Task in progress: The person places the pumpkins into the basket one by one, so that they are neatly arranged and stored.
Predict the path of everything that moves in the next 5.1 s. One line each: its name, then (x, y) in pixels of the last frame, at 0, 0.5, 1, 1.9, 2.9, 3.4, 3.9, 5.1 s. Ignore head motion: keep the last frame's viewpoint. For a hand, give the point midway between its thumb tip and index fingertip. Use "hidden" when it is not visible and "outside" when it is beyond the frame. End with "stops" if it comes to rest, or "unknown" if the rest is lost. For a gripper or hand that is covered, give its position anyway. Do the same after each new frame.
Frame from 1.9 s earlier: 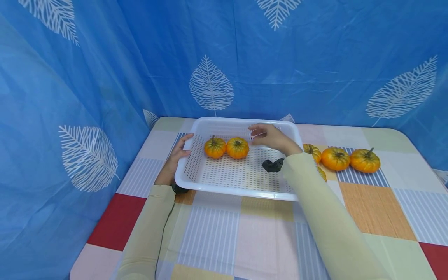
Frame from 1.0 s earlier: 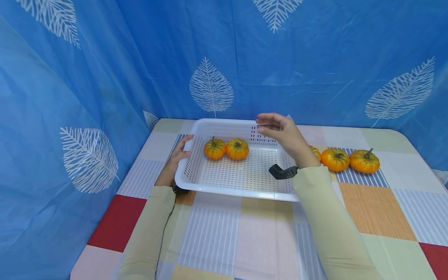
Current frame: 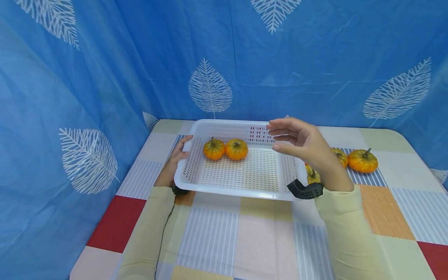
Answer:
right hand: (273, 136) (290, 144) (302, 154) (312, 163) (317, 166) (317, 171) (316, 174) (314, 178)

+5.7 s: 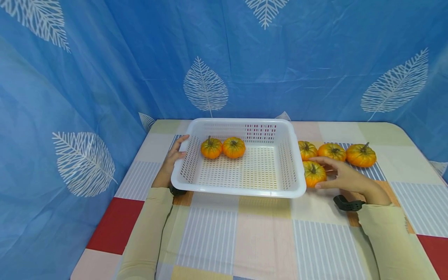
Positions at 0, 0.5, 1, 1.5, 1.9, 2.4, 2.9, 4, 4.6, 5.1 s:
small orange pumpkin: (314, 174) (316, 173) (318, 170) (322, 165) (321, 160) (318, 158) (303, 152) (271, 141) (263, 140) (258, 143)
right hand: (315, 172) (318, 171) (323, 168) (327, 163) (326, 160) (323, 157) (309, 152) (274, 140) (265, 138) (261, 141)

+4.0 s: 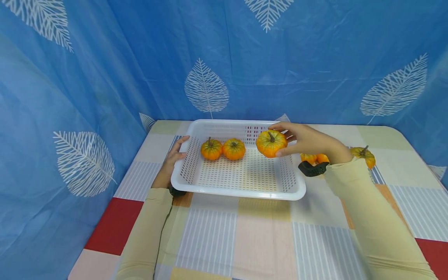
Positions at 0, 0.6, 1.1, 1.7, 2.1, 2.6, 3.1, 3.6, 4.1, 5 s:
small orange pumpkin: (272, 143) (263, 142) (259, 144) (256, 148) (257, 149) stops
right hand: (275, 142) (265, 140) (261, 143) (259, 145) (260, 146) (259, 147) (259, 148) (260, 146) (261, 142) (267, 143)

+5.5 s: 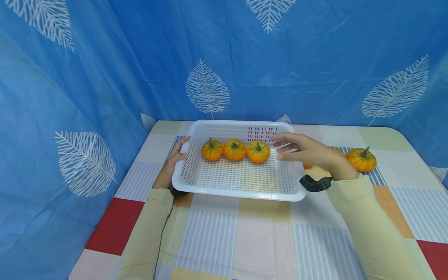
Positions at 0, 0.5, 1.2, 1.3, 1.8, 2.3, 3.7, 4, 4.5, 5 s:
right hand: (276, 148) (286, 149) (301, 152) (304, 151) (322, 146) (345, 139) (380, 143) (379, 147) (377, 154) (372, 156)

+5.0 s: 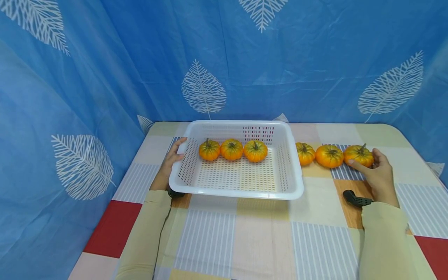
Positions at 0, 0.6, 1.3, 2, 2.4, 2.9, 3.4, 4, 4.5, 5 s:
small orange pumpkin: (358, 157) (360, 155) (363, 153) (365, 145) (359, 142) (350, 141) (341, 140) (328, 140) (318, 143) (308, 146)

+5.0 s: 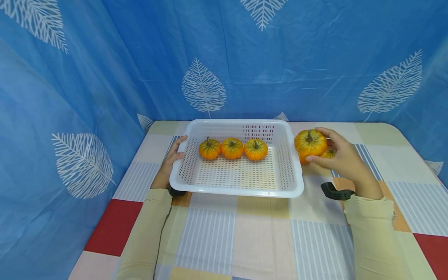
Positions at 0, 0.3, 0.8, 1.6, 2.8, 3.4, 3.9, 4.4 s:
small orange pumpkin: (311, 144) (305, 146) (298, 150) (286, 163) (248, 163) (235, 159) (229, 162) (221, 164)
right hand: (315, 143) (309, 146) (302, 150) (288, 162) (251, 162) (238, 158) (231, 161) (224, 164)

